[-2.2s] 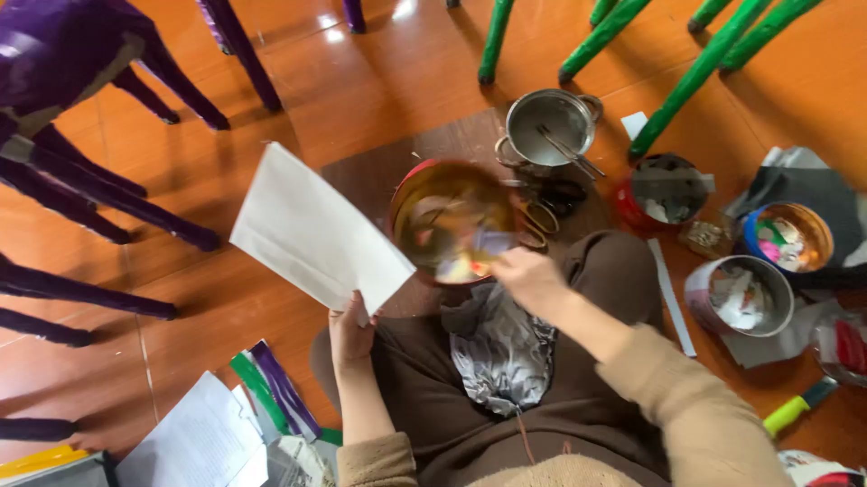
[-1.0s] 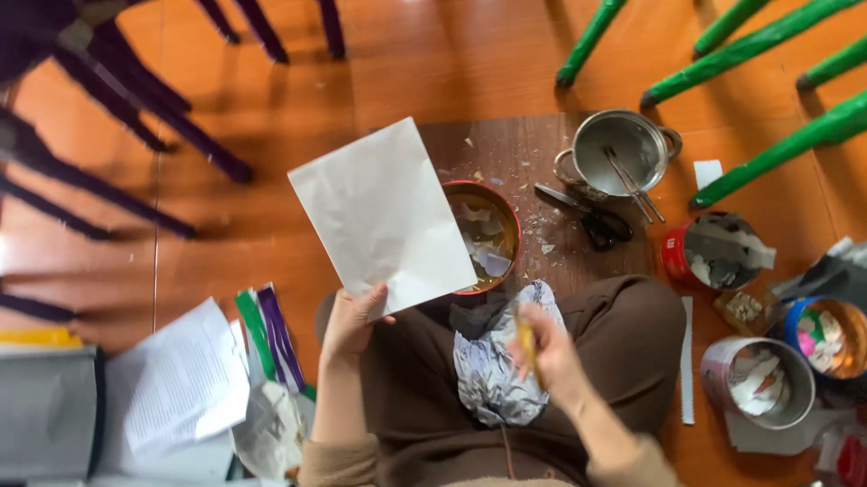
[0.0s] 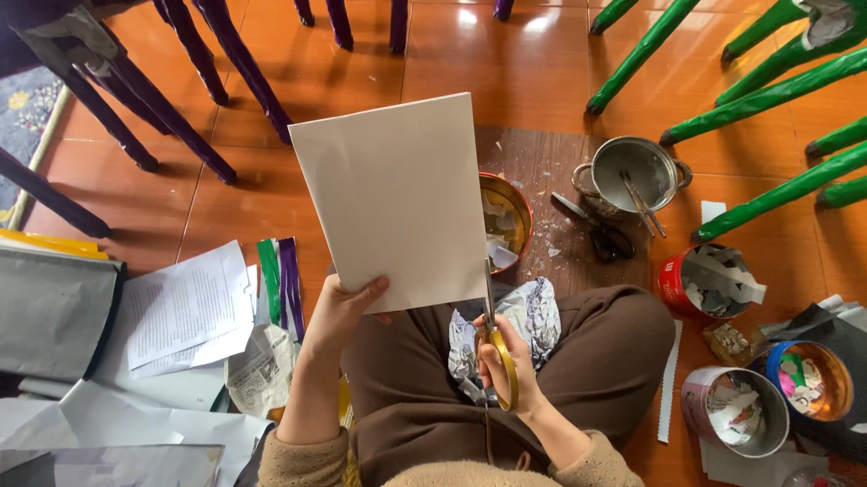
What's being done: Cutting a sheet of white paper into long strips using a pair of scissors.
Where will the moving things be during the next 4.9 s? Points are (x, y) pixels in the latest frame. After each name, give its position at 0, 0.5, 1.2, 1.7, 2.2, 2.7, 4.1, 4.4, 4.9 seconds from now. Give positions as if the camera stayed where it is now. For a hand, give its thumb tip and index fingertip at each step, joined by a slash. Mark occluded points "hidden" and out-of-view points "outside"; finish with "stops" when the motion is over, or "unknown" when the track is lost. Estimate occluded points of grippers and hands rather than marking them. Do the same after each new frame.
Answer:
white paper sheet: (396, 200) (420, 200) (438, 190) (443, 200) (450, 211) (450, 228) (387, 187) (410, 197) (409, 199)
gold-handled scissors: (494, 331) (497, 302) (494, 270) (497, 249) (504, 238) (506, 235) (475, 310) (484, 304) (483, 302)
left hand: (387, 279)/(389, 277) (406, 260)/(409, 259) (425, 231)/(418, 240) (428, 238)/(422, 247) (429, 249)/(424, 256) (427, 266)/(422, 274) (390, 247)/(385, 255) (407, 255)/(402, 261) (408, 258)/(402, 263)
right hand: (483, 347)/(474, 329) (481, 300)/(472, 302) (492, 258)/(480, 261) (489, 237)/(474, 254) (499, 226)/(484, 239) (493, 219)/(485, 241) (461, 318)/(456, 301) (469, 309)/(465, 294) (468, 304)/(463, 300)

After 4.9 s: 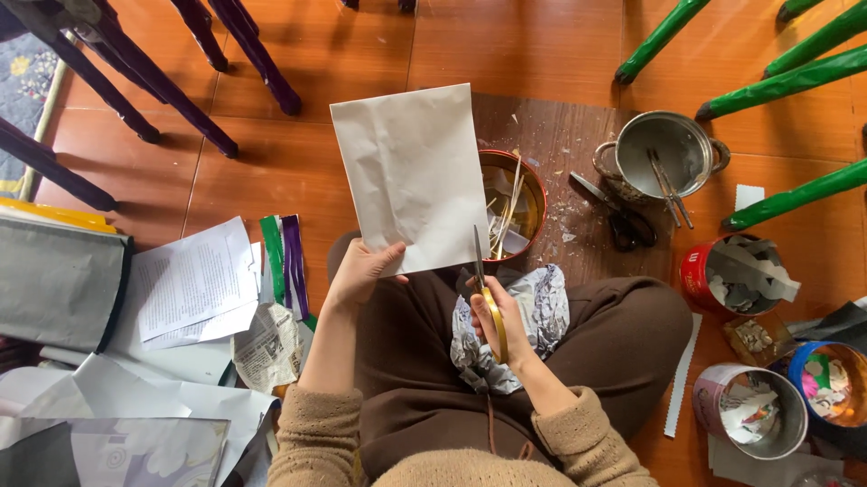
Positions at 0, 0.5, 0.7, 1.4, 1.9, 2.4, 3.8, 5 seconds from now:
white paper sheet: (412, 179) (379, 175) (374, 173) (353, 158) (348, 154) (348, 162) (314, 102) (333, 114)
gold-handled scissors: (486, 294) (450, 262) (441, 257) (417, 195) (397, 158) (393, 150) (396, 187) (395, 182)
left hand: (409, 242)/(404, 247) (375, 233)/(374, 238) (370, 232)/(368, 235) (348, 207)/(346, 211) (344, 195)/(343, 201) (342, 200)/(342, 207) (329, 152)/(330, 159) (341, 162)/(340, 168)
right hand: (472, 293)/(468, 286) (439, 259)/(430, 261) (426, 256)/(422, 264) (405, 183)/(407, 188) (383, 146)/(385, 171) (379, 137)/(383, 162) (382, 193)/(381, 179) (379, 183)/(379, 185)

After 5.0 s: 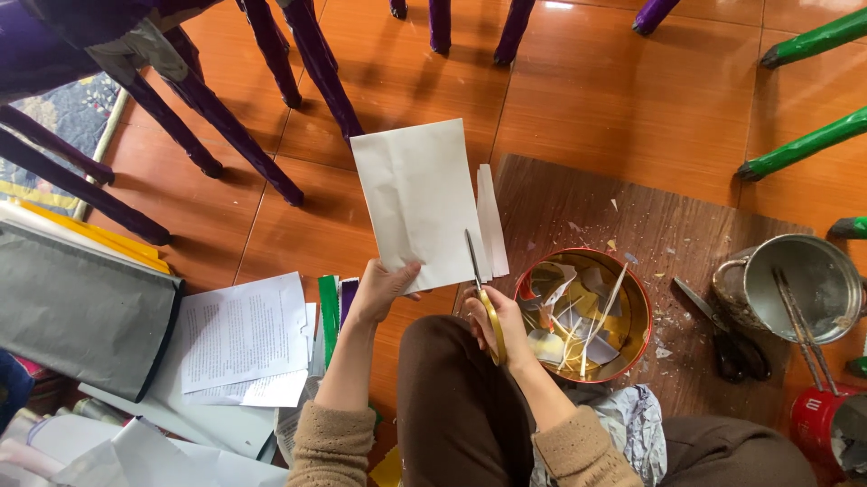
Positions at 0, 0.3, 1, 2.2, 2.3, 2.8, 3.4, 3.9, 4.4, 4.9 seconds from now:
white paper sheet: (420, 204) (429, 219) (419, 227) (415, 237) (411, 235) (356, 194) (396, 202) (408, 206) (429, 219) (434, 229)
gold-handled scissors: (484, 295) (486, 285) (473, 267) (457, 217) (456, 219) (488, 305) (481, 307) (479, 305) (481, 291) (480, 276)
left hand: (422, 261)/(420, 265) (431, 272)/(428, 276) (423, 273)/(420, 280) (418, 280)/(416, 286) (417, 278)/(414, 283) (387, 253)/(384, 255) (418, 258)/(416, 262) (422, 263)/(421, 266) (439, 274)/(434, 281) (441, 281)/(436, 288)
right hand: (466, 297)/(463, 292) (476, 283)/(472, 280) (461, 255)/(454, 279) (441, 210)/(445, 227) (437, 210)/(443, 226) (473, 311)/(469, 293) (468, 310)/(463, 296) (463, 309)/(458, 303) (471, 291)/(480, 274) (475, 270)/(475, 261)

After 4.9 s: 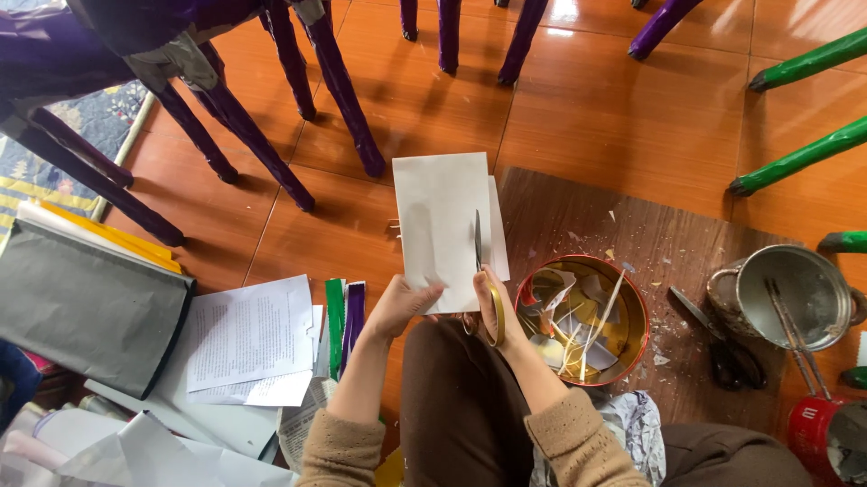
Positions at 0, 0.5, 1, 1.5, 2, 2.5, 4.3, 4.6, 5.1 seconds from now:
white paper sheet: (443, 233) (440, 243) (431, 245) (426, 245) (419, 242) (517, 263) (540, 265) (723, 414) outside
gold-handled scissors: (485, 280) (478, 262) (469, 241) (464, 230) (638, 318) (666, 345) stops
left hand: (449, 283)/(444, 290) (447, 280)/(442, 289) (441, 281)/(438, 287) (438, 281)/(433, 288) (448, 299)/(444, 303) (550, 360)/(540, 343) (560, 370)/(544, 362) outside (549, 374)/(556, 358)
right hand: (481, 273)/(480, 267) (466, 248)/(461, 265) (454, 231)/(455, 248) (448, 214)/(453, 233) (624, 324)/(641, 312) (671, 364)/(673, 362) outside outside outside

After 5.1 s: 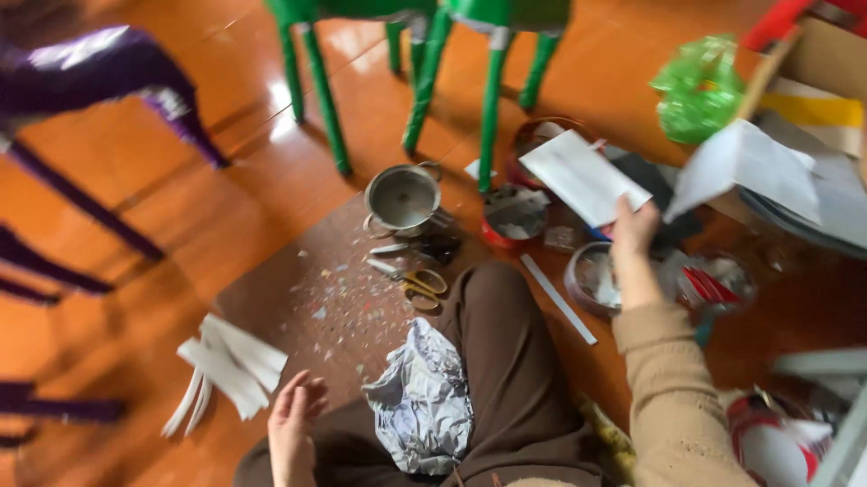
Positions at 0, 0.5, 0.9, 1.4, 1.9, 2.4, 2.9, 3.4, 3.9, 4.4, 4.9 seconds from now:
white paper sheet: (584, 177) (551, 178) stops
gold-handled scissors: (410, 281) (410, 281) (408, 285) (409, 285) (407, 287) (373, 342) (380, 476) (376, 479) (385, 463) outside (377, 478)
layered white paper strip: (222, 375) (222, 375) (222, 375) (217, 364) (195, 372) (245, 431) (291, 480) (301, 480) (326, 467) outside (311, 477)
left hand: (301, 389)/(305, 374) (280, 372)/(280, 366) (220, 376)/(204, 376) (196, 342)/(184, 358) (173, 359)/(174, 367) (214, 439)/(236, 431) outside/(293, 478) outside outside outside/(299, 483) outside
right hand: (620, 196)/(623, 186) (407, 302)/(401, 295) (416, 306)/(403, 277) (414, 304)/(404, 272) (414, 303)/(402, 275) (363, 376)/(352, 358) outside/(353, 476) outside (386, 467)/outside outside (384, 472)/outside

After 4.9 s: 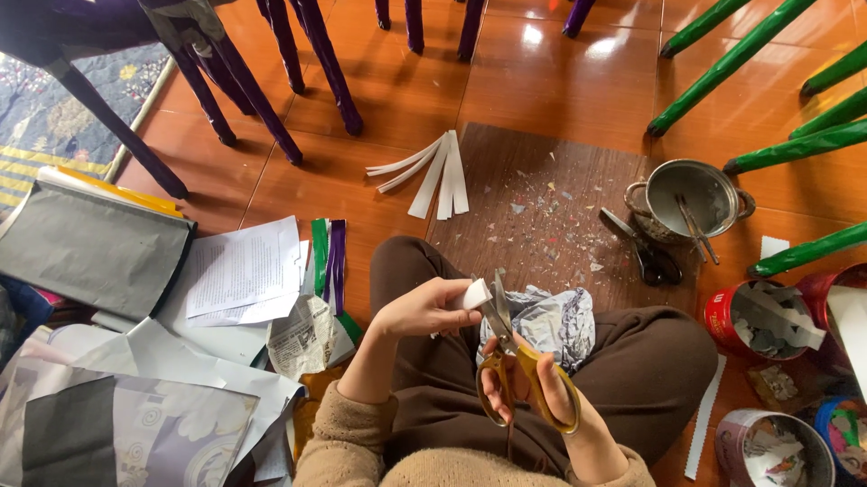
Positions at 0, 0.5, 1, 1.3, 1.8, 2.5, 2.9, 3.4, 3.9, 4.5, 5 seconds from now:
gold-handled scissors: (516, 352) (517, 350) (530, 329) (524, 327) (607, 288) (468, 339) (471, 335) (472, 336) (473, 333) (473, 328) (478, 326)
layered white paper strip: (473, 298) (474, 301) (493, 300) (497, 300) (520, 292) (406, 230) (419, 242) (430, 260) (429, 259) (448, 298) (460, 313)
left hand: (481, 319)/(472, 315) (479, 323)/(475, 319) (501, 298)/(508, 316) (504, 300)/(503, 313) (477, 322)/(482, 329) (409, 231)/(427, 227) (418, 237)/(437, 237) (411, 227)/(439, 232) (411, 227)/(436, 234) (424, 232)/(449, 241) (442, 241)/(458, 240)
right hand: (551, 358)/(486, 352) (545, 360)/(490, 357) (522, 307)/(519, 305) (510, 307)/(511, 304) (563, 264)/(588, 264) (453, 354)/(452, 319) (452, 343)/(455, 327) (455, 347)/(459, 331) (458, 346)/(458, 317) (456, 334)/(458, 319) (458, 327)/(460, 311)

